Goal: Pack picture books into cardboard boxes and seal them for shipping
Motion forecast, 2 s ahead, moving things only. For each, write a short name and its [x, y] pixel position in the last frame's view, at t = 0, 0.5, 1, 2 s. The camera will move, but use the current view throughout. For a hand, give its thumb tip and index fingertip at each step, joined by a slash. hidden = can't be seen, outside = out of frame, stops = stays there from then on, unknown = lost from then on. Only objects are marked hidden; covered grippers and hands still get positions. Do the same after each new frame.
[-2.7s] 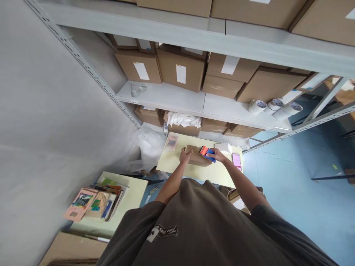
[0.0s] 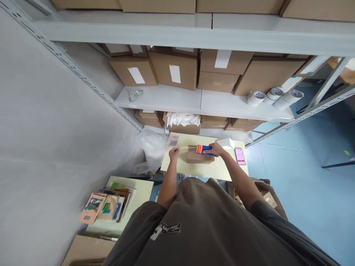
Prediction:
left hand: [180, 148]/[180, 149] [181, 150]/[180, 153] [189, 151]/[188, 154] [191, 160]/[193, 145]

